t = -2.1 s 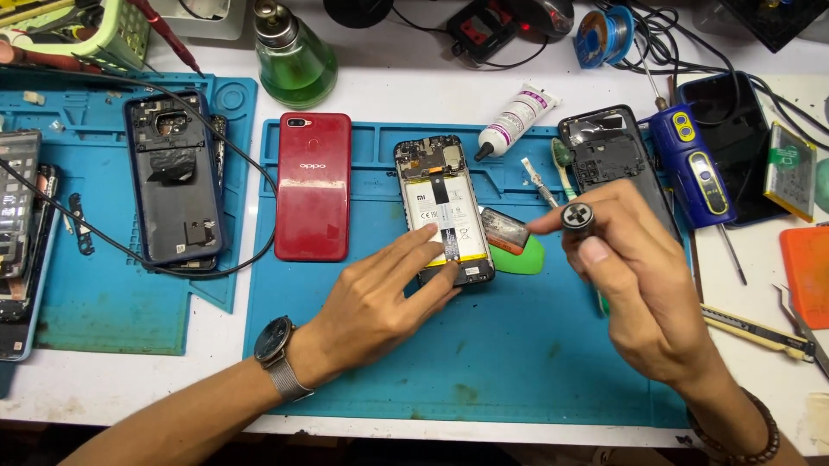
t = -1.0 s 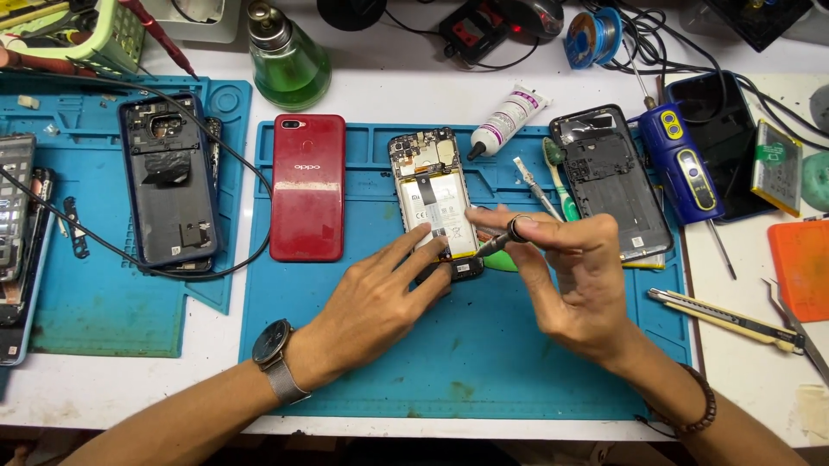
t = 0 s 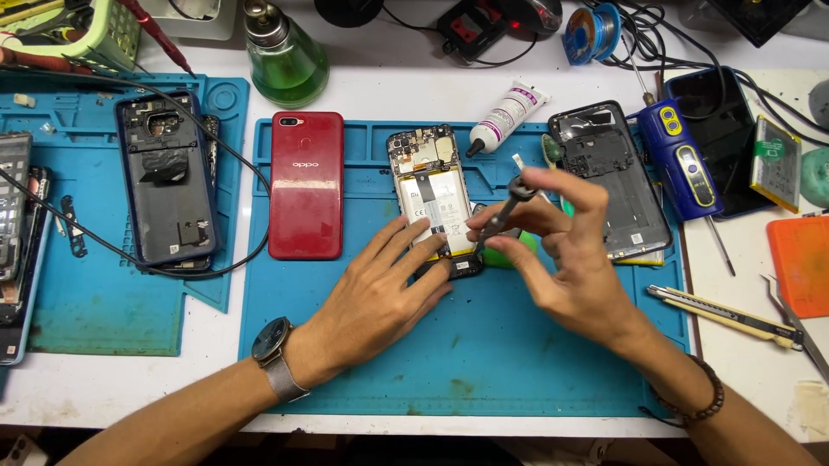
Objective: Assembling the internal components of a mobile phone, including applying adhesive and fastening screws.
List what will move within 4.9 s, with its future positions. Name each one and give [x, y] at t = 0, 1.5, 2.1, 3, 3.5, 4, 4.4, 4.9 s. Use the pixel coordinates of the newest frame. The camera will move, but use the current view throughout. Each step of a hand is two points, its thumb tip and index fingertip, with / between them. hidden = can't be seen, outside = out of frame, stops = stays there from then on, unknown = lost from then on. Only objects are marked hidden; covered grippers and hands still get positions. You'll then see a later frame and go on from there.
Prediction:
gray metal precision screwdriver: [499, 220] [486, 260] [495, 240] [600, 151] [684, 130] [647, 145] [529, 213] [516, 226]
left hand: [447, 286]/[447, 262] [448, 286]/[444, 262] [448, 285]/[444, 263] [427, 301]/[466, 268] [441, 311]/[471, 280] [447, 307]/[454, 292] [453, 297]/[445, 268] [450, 289]/[443, 279]
right hand: [494, 244]/[525, 181] [484, 285]/[482, 245] [474, 267]/[481, 261] [598, 175]/[573, 157] [641, 149]/[660, 127] [619, 159]/[643, 130] [530, 224]/[527, 197] [512, 240]/[510, 215]

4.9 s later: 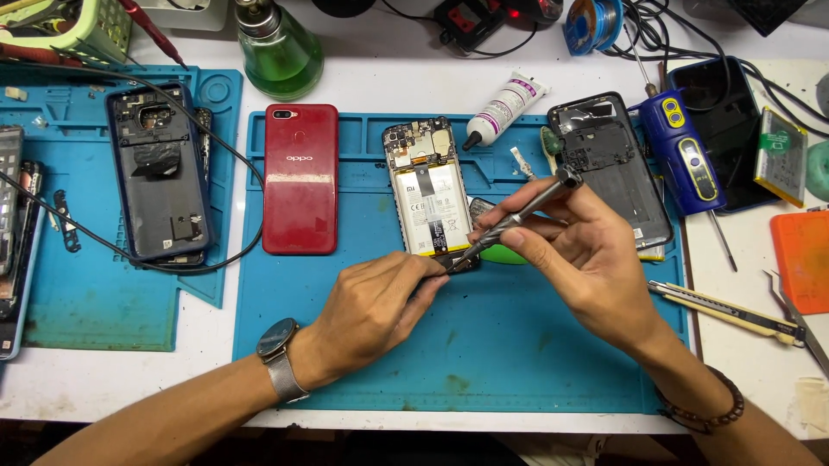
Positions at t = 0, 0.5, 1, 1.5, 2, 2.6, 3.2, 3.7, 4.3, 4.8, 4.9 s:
gray metal precision screwdriver: [513, 220] [501, 285] [498, 244] [482, 250] [498, 245] [496, 243] [490, 245] [479, 263] [508, 245] [509, 271] [506, 271]
left hand: [446, 284]/[439, 273] [439, 284]/[436, 276] [444, 296]/[450, 284] [444, 297]/[445, 290] [443, 297]/[444, 291] [446, 315]/[447, 304] [444, 306]/[446, 296] [442, 299]/[444, 284] [448, 296]/[436, 282] stops
right hand: [509, 234]/[507, 209] [474, 306]/[489, 277] [498, 264]/[537, 246] [480, 270]/[509, 246] [504, 247]/[538, 235] [496, 262]/[524, 234] [502, 254]/[520, 240] [489, 273]/[506, 237] [524, 235]/[576, 207] [522, 268]/[566, 241] [516, 274]/[529, 258]

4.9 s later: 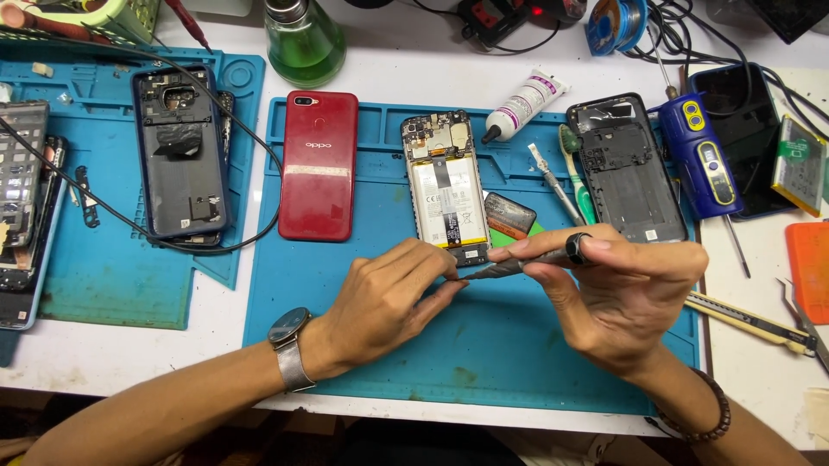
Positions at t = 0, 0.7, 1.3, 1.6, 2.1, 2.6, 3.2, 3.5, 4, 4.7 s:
gray metal precision screwdriver: [525, 261] [524, 257] [468, 249] [471, 249] [459, 245] [463, 250] [666, 135] [654, 129] [622, 156] [520, 190]
left hand: [461, 287]/[451, 270] [466, 290]/[450, 245] [428, 244]/[436, 224] [427, 246]/[435, 227] [422, 245]/[438, 234] [428, 243]/[438, 236] [443, 248]/[433, 234] [448, 256]/[443, 242] [447, 255]/[446, 233] [445, 241]/[445, 226]
right hand: [534, 264]/[549, 249] [526, 268]/[574, 256] [483, 255]/[494, 244] [484, 256]/[495, 242] [463, 250]/[478, 234] [461, 263]/[479, 243] [668, 133]/[741, 113] [664, 119]/[714, 93] [648, 144]/[720, 111] [545, 185]/[585, 157]

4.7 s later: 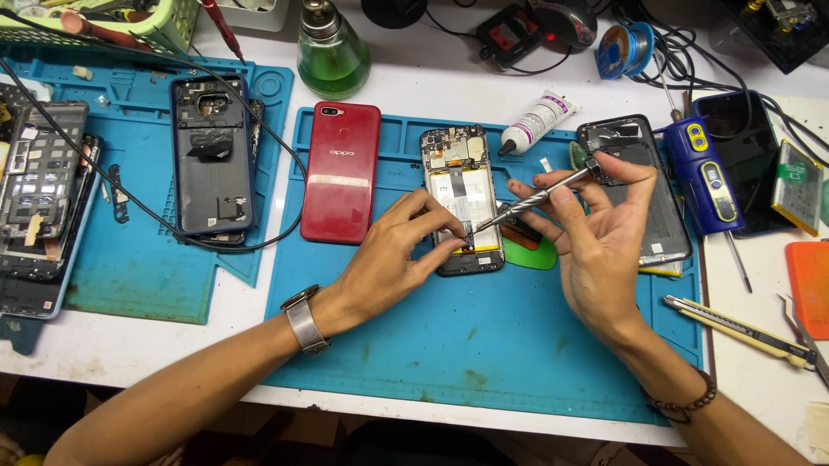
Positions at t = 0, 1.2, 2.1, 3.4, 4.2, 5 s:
gray metal precision screwdriver: [535, 198] [525, 206] [533, 207] [530, 210] [534, 217] [529, 228]
left hand: [461, 245]/[462, 230] [458, 264]/[449, 234] [448, 247]/[446, 233] [451, 246]/[450, 233] [454, 249]/[451, 242] [461, 259]/[456, 243]
right hand: [558, 194]/[597, 169] [555, 197]/[595, 177] [563, 198]/[606, 181] [558, 201]/[607, 186] [559, 213]/[612, 198] [552, 224]/[608, 213]

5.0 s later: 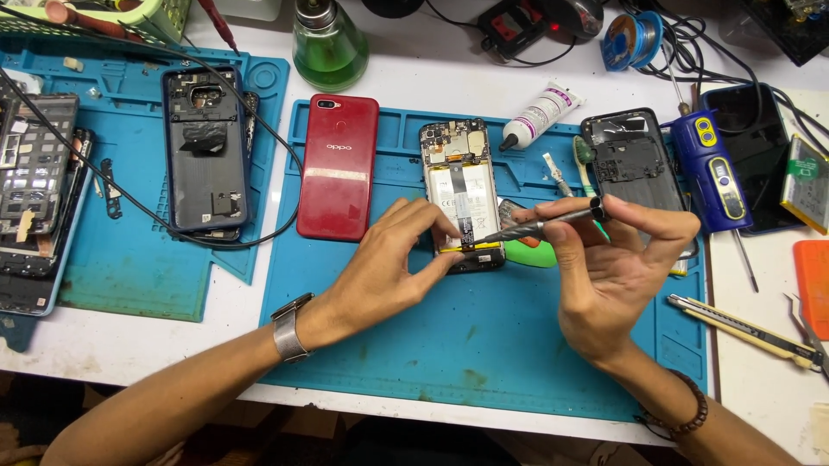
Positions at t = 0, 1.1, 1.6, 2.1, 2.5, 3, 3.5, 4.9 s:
gray metal precision screwdriver: [531, 228] [499, 273] [506, 268] [503, 263] [487, 259] [533, 236] [540, 234] [534, 244]
left hand: [461, 258]/[455, 241] [432, 246]/[456, 249] [414, 211]/[408, 201] [406, 214]/[403, 220] [409, 215]/[411, 209] [437, 236]/[442, 235] [445, 232]/[445, 218] [443, 211]/[455, 197]
right hand: [555, 224]/[614, 213] [477, 289]/[535, 282] [487, 281]/[533, 267] [490, 279]/[522, 258] [487, 280]/[513, 258] [540, 240]/[566, 230] [549, 238]/[576, 229] [540, 257]/[569, 240]

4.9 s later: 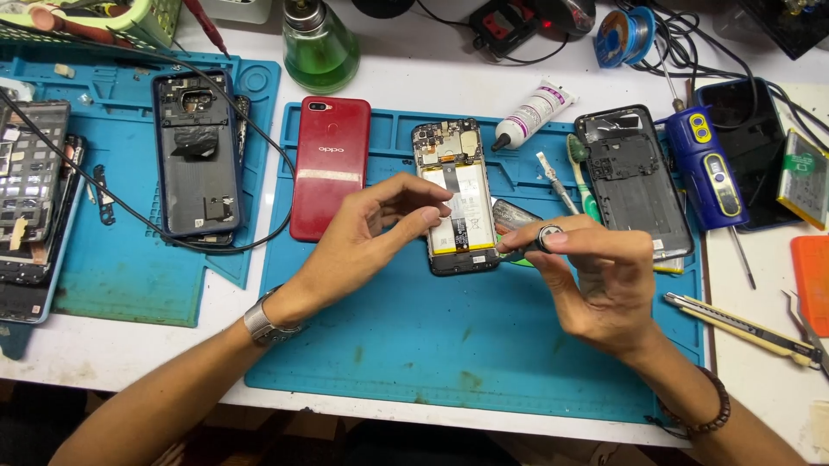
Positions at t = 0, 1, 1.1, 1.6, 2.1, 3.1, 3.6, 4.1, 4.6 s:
gray metal precision screwdriver: [528, 246] [540, 256] [523, 249] [530, 249] [536, 256] [530, 255] [470, 256] [458, 261] [452, 246]
left hand: [436, 214]/[449, 199] [410, 226]/[397, 224] [413, 218]/[406, 210] [427, 244]/[436, 247] [451, 260]/[458, 248] [453, 265]/[460, 252] [396, 185]/[411, 175] [395, 183]/[413, 177] [402, 187]/[418, 176]
right hand: [535, 259]/[563, 243] [522, 268]/[575, 247] [533, 257]/[552, 238] [516, 271]/[541, 225] [547, 256]/[632, 225] [524, 254]/[623, 233] [481, 266]/[490, 254] [440, 279]/[472, 263] [456, 256]/[470, 234]

